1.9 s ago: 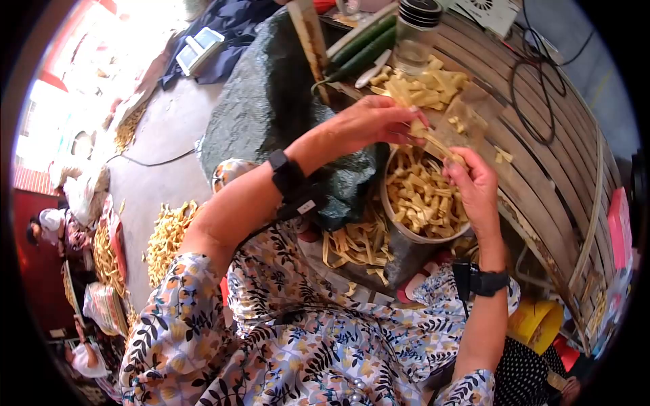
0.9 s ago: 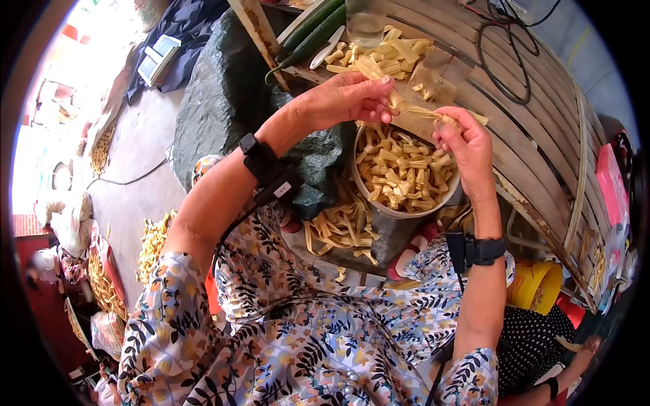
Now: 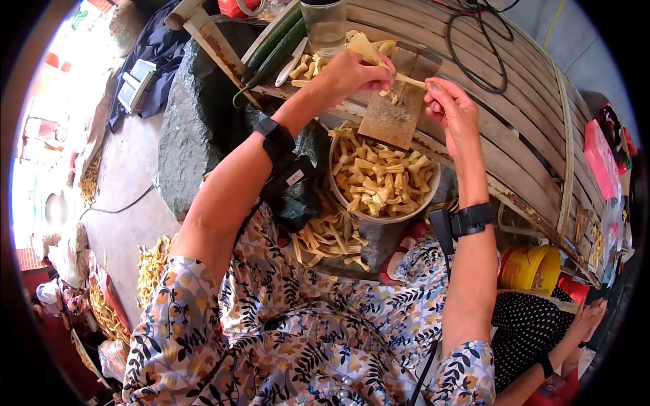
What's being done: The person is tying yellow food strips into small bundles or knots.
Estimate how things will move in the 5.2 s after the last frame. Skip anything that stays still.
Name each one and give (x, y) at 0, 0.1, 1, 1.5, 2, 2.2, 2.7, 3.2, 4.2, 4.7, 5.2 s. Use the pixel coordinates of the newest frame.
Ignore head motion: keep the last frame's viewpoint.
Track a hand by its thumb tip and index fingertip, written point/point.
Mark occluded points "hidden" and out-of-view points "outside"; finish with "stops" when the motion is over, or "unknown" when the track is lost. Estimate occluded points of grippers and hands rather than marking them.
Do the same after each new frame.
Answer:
short yellow tofu skin strip: (396, 75) (397, 74) (374, 70) (382, 86) (366, 109) (375, 112) (386, 118) (395, 127) (375, 119) (393, 105) (402, 82)
small yellow tofu skin knot: hidden hidden (433, 101) (418, 108) (406, 105) (402, 112) (407, 116) (413, 119) (410, 120) (429, 115) (436, 93)
left hand: (390, 76)/(393, 73) (391, 74)/(393, 71) (363, 61)/(376, 70) (370, 81)/(384, 79) (386, 96)/(385, 113) (397, 122)/(387, 127) (391, 139)/(386, 132) (402, 140)/(392, 149) (375, 101)/(386, 104) (384, 93)/(389, 93) (393, 75)/(395, 75)
right hand: (432, 86)/(427, 83) (431, 83)/(427, 80) (440, 98)/(426, 95) (427, 112)/(409, 100) (404, 120)/(402, 103) (392, 128)/(389, 109) (403, 123)/(400, 133) (415, 115)/(412, 130) (394, 121)/(390, 122) (406, 116)/(406, 110) (416, 85)/(417, 81)

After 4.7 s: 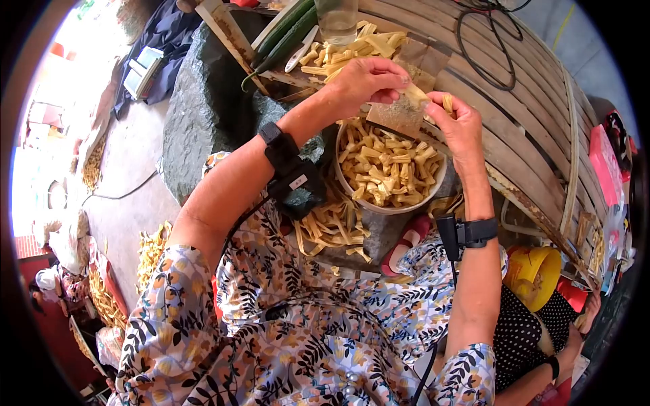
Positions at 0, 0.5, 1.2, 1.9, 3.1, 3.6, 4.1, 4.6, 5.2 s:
short yellow tofu skin strip: (412, 92) (421, 71) (429, 112) hidden hidden hidden hidden hidden hidden
small yellow tofu skin knot: (448, 104) (455, 84) (440, 131) hidden hidden hidden hidden hidden hidden
long yellow tofu skin strip: hidden hidden hidden hidden (351, 200) (189, 15) (297, 205) (286, 154) (355, 177)
left hand: (404, 79)/(408, 80) (412, 64)/(414, 64) (374, 46)/(375, 45) (330, 202)/(329, 203) (350, 197)/(352, 194) (65, 52)/(87, 50) (307, 222)/(298, 213) (332, 182)/(329, 171) (333, 170)/(324, 161)
right hand: (426, 104)/(425, 99) (435, 75)/(435, 71) (438, 105)/(427, 110) (372, 168)/(373, 163) (346, 205)/(341, 186) (428, 166)/(424, 165) (340, 215)/(335, 209) (361, 166)/(361, 161) (378, 188)/(381, 184)

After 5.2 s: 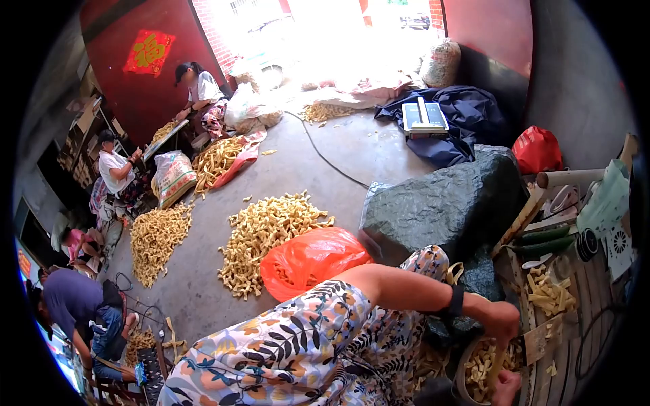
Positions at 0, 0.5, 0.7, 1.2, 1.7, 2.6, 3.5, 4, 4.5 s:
long yellow tofu skin strip: (498, 360) (511, 357) (513, 359) (518, 355) (522, 355) (524, 359) (527, 356) (555, 335) (567, 321)
left hand: (501, 348)/(500, 339) (511, 357)/(506, 370) (515, 358)/(507, 372) (528, 347)/(522, 351) (528, 349)/(522, 351) (521, 354)/(511, 361) (523, 352)/(512, 357) (550, 334)/(541, 336) (564, 316)/(558, 318)
right hand: (495, 376)/(495, 376) (511, 357)/(521, 345) (509, 357)/(519, 346) (517, 355)/(516, 353) (528, 358)/(528, 355) (534, 361)/(530, 360) (546, 366)/(541, 367) (567, 354)/(567, 350) (574, 345)/(574, 344)

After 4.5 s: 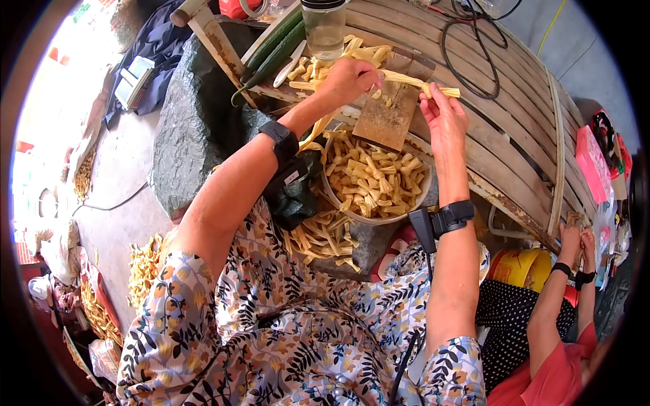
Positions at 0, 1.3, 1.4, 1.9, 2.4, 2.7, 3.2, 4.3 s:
long yellow tofu skin strip: (391, 77) (302, 154) (303, 154) (387, 151) (400, 147) (390, 161) (402, 148) (392, 131)
left hand: (380, 77)/(375, 86) (382, 176)/(385, 169) (374, 168)/(376, 162) (393, 146)/(396, 165) (389, 140)/(396, 147) (393, 151)/(388, 155) (394, 141)/(396, 156) (386, 127)/(381, 143)
right hand: (434, 88)/(433, 87) (398, 153)/(397, 160) (415, 151)/(412, 155) (407, 165)/(387, 145) (405, 152)/(413, 142) (386, 159)/(387, 158) (430, 141)/(427, 142) (411, 128)/(410, 129)

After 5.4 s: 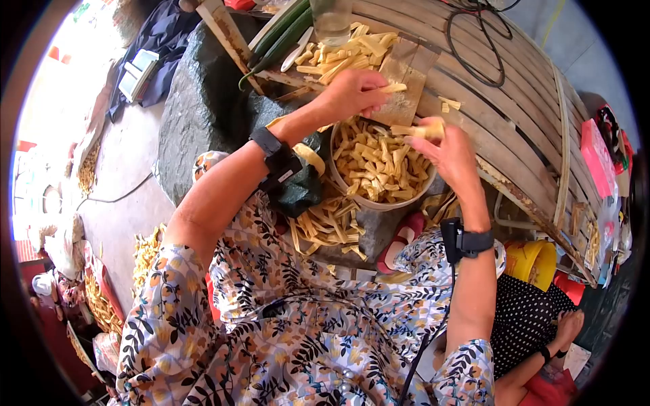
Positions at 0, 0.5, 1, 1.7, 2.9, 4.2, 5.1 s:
long yellow tofu skin strip: (384, 90) (394, 129) (397, 152) (409, 148) (411, 132) (388, 141) (400, 61)
left hand: (389, 99)/(387, 99) (381, 137)/(384, 143) (385, 159)/(394, 148) (400, 149)/(405, 182) (402, 134)/(400, 147) (373, 135)/(364, 150) (385, 58)/(382, 62)
right hand: (415, 135)/(419, 129) (417, 136)/(419, 125) (405, 150)/(407, 159) (395, 152)/(393, 128) (445, 121)/(441, 118) (407, 136)/(402, 133) (432, 67)/(428, 70)

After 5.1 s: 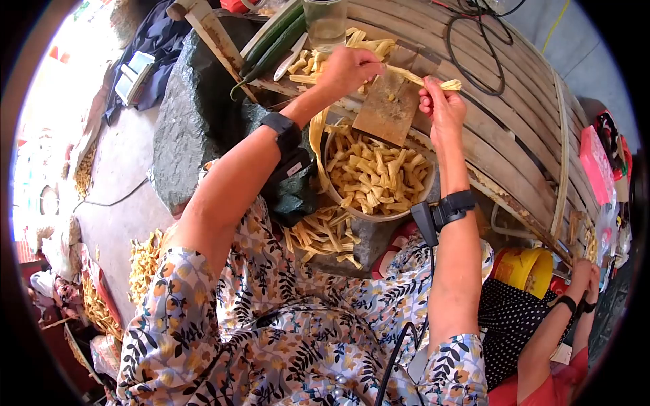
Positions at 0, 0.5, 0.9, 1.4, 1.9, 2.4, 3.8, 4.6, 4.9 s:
long yellow tofu skin strip: (396, 71) (396, 128) (388, 142) (380, 165) (400, 154) (390, 149) (395, 144) (394, 96) (399, 71)
left hand: (380, 68)/(378, 72) (391, 131)/(391, 127) (376, 145)/(380, 141) (379, 139)/(371, 148) (392, 154)/(393, 162) (399, 158)/(384, 148) (390, 153)/(396, 162) (376, 93)/(372, 100) (383, 65)/(376, 69)
right hand: (429, 79)/(425, 81) (410, 140)/(415, 123) (427, 143)/(423, 127) (382, 182)/(362, 190) (404, 150)/(401, 137) (394, 150)/(397, 158) (423, 128)/(418, 129) (431, 95)/(428, 92) (434, 76)/(431, 76)

